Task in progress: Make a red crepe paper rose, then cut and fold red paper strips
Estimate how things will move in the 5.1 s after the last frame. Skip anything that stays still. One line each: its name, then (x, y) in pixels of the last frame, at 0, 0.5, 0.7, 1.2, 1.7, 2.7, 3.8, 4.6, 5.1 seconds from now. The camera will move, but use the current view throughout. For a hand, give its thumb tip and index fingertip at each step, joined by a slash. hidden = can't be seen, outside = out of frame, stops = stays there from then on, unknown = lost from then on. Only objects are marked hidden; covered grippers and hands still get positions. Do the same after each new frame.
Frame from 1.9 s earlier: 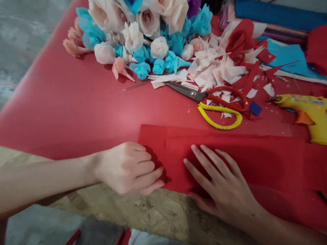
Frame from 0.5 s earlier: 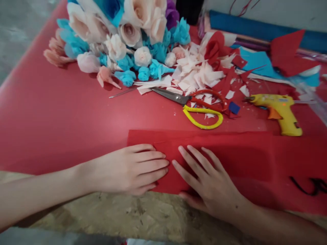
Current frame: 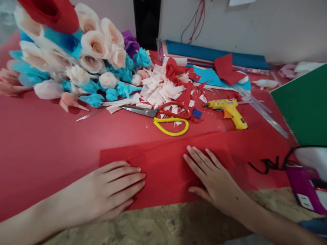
folded red crepe paper strip: (181, 168) (180, 167) (181, 168) (183, 168) (179, 169) (163, 173) (170, 172) stops
left hand: (131, 199)/(145, 187) (133, 196)/(144, 184) (136, 197)/(146, 184) (141, 182)/(155, 175) (125, 192)/(138, 186) (99, 184)/(112, 185) (197, 151)/(198, 155) (203, 148)/(199, 149) (199, 144)/(201, 144)
right hand: (188, 184)/(184, 157) (213, 165)/(216, 141) (217, 164)/(215, 141) (218, 163)/(217, 140) (225, 166)/(219, 144) (216, 172)/(208, 167) (215, 174)/(205, 174) stops

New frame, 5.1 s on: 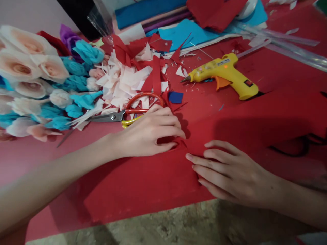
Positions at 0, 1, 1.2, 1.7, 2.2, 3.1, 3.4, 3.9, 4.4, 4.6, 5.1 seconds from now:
folded red crepe paper strip: (138, 184) (143, 190) (144, 189) (143, 182) (141, 181) (136, 187) (133, 184) (115, 191) (36, 218) (36, 220) (30, 217)
left hand: (178, 139)/(182, 139) (169, 174)/(186, 161) (171, 168)/(180, 142) (177, 184)/(185, 146) (183, 191)/(191, 164) (177, 157)/(193, 150) (182, 154)/(187, 152) (159, 145)/(160, 144) unknown
right hand: (200, 176)/(196, 174) (200, 177)/(195, 172) (200, 178)/(198, 175) (201, 177)/(197, 174) (214, 169)/(196, 164) (209, 166)/(195, 163) (212, 150)/(205, 151) (162, 149)/(170, 161) unknown

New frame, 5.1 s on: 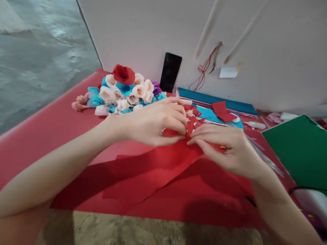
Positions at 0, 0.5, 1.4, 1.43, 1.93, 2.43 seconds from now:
folded red crepe paper strip: (163, 162) (173, 159) (168, 141) (168, 141) (176, 141) (173, 143)
left hand: (181, 138)/(179, 147) (195, 133)/(190, 137) (184, 105)/(190, 95) (184, 108)/(189, 102) (174, 101)/(171, 105) unknown
right hand: (198, 141)/(195, 154) (214, 135)/(209, 144) (217, 119)/(204, 126) (215, 120)/(202, 126) (223, 126)/(211, 132) (233, 112)/(219, 121)

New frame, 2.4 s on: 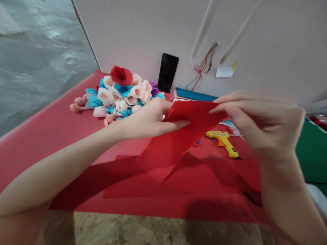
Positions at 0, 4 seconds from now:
folded red crepe paper strip: (171, 142) (195, 168)
right hand: (227, 110)/(214, 119) (221, 142)/(217, 141)

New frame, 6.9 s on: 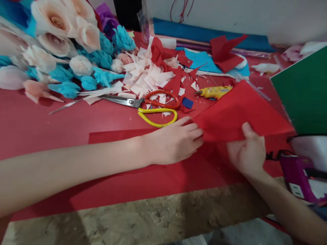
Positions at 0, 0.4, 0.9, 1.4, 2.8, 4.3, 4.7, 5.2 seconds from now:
folded red crepe paper strip: (230, 119) (187, 150) (185, 150) (227, 115) (161, 163) (156, 129) (165, 148) (165, 151)
left hand: (198, 149)/(195, 145) (153, 182)/(165, 177) (149, 187)/(164, 178) (163, 159)/(175, 141) (130, 185)/(147, 196) (150, 173)/(157, 164) (135, 187)/(142, 175) (128, 185)/(137, 178)
right hand: (238, 128)/(224, 111) (195, 158)/(176, 148) (199, 162)/(175, 156) (225, 131)/(227, 108) (173, 85)/(170, 83) (180, 101)/(160, 93) (175, 167)/(161, 165) (176, 174)/(162, 169)

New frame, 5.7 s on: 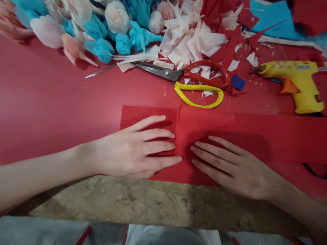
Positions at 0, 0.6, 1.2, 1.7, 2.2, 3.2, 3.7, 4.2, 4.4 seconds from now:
left hand: (161, 165)/(179, 160) (162, 163)/(173, 159) (161, 165)/(174, 160) (160, 163)/(174, 160) (161, 162)/(174, 158) (161, 163)/(174, 159) (168, 168)/(173, 160) (183, 160)/(189, 155) (181, 156)/(189, 154)
right hand: (212, 171)/(193, 161) (213, 173)/(192, 162) (214, 173)/(193, 163) (209, 174)/(192, 162) (206, 176)/(194, 160) (209, 174)/(195, 161) (208, 177)/(194, 161) (209, 181)/(195, 160) (208, 181)/(194, 159)

